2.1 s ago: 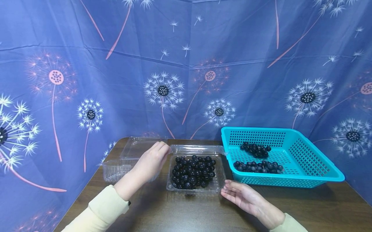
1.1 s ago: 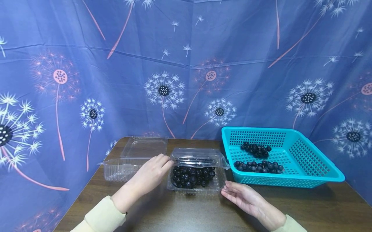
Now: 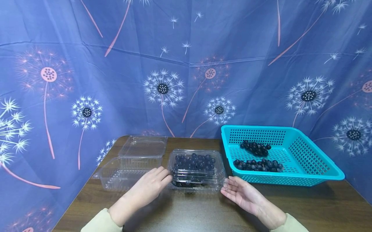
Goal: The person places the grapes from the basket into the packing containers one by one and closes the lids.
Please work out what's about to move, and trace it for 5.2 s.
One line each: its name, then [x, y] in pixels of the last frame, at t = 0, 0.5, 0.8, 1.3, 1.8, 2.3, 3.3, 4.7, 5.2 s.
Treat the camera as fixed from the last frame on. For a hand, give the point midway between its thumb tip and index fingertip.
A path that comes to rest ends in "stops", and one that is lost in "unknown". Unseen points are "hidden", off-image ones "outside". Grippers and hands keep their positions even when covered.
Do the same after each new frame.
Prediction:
left hand: [169, 181] [168, 185] [169, 187] [170, 188] [170, 190] [172, 190] [171, 186] [174, 184] [174, 184]

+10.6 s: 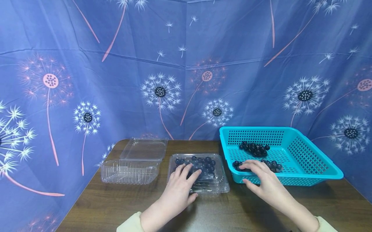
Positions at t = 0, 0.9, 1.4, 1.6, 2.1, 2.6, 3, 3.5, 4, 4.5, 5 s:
clear clamshell container filled with grapes: [198, 173] [198, 172] [197, 170] [197, 168] [197, 166] [197, 163] [197, 161] [197, 158] [197, 155] [197, 153] [197, 150]
left hand: [203, 185] [205, 185] [205, 183] [205, 181] [204, 178] [204, 175] [203, 172] [204, 169] [203, 164] [203, 160] [203, 157]

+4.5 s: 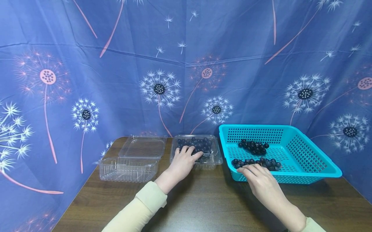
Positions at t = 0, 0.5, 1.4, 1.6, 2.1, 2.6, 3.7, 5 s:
clear clamshell container filled with grapes: [196, 151] [196, 148] [196, 144] stops
left hand: [202, 158] [202, 155] [201, 148] [201, 147] [201, 146] [201, 146] [198, 148] [138, 148]
right hand: [245, 174] [245, 172] [245, 173] [245, 173] [245, 173] [245, 172] [244, 175] [260, 159]

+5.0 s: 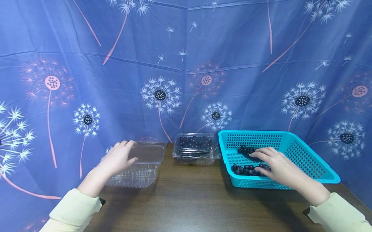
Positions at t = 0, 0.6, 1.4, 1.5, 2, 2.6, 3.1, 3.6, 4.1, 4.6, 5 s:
empty clear clamshell container: [133, 169] [132, 169] [129, 173] [129, 174] [129, 176] [129, 178] [130, 178] [133, 177] stops
left hand: [139, 152] [124, 159] [109, 162] [108, 163] [107, 169] [107, 174] stops
right hand: [258, 164] [263, 166] [264, 168] [264, 168] [267, 168] [268, 170] [267, 173] [266, 175] stops

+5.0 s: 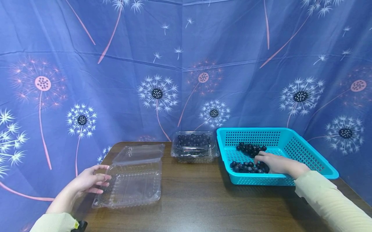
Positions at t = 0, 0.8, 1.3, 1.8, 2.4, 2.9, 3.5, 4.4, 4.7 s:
empty clear clamshell container: [133, 178] [134, 172] [137, 170] [143, 170] [151, 169] [162, 170] [174, 171] [183, 173] [185, 174]
bunch of dark grapes: [252, 168] [251, 167] [252, 167] [251, 168] [255, 165] [255, 160] [256, 155] [253, 151] [252, 150]
left hand: [108, 174] [109, 167] [112, 164] [117, 161] [126, 159] [137, 158] [149, 160] [157, 163] [159, 165]
right hand: [263, 173] [263, 173] [264, 170] [265, 170] [267, 166] [267, 161] [265, 155] [263, 151] [262, 151]

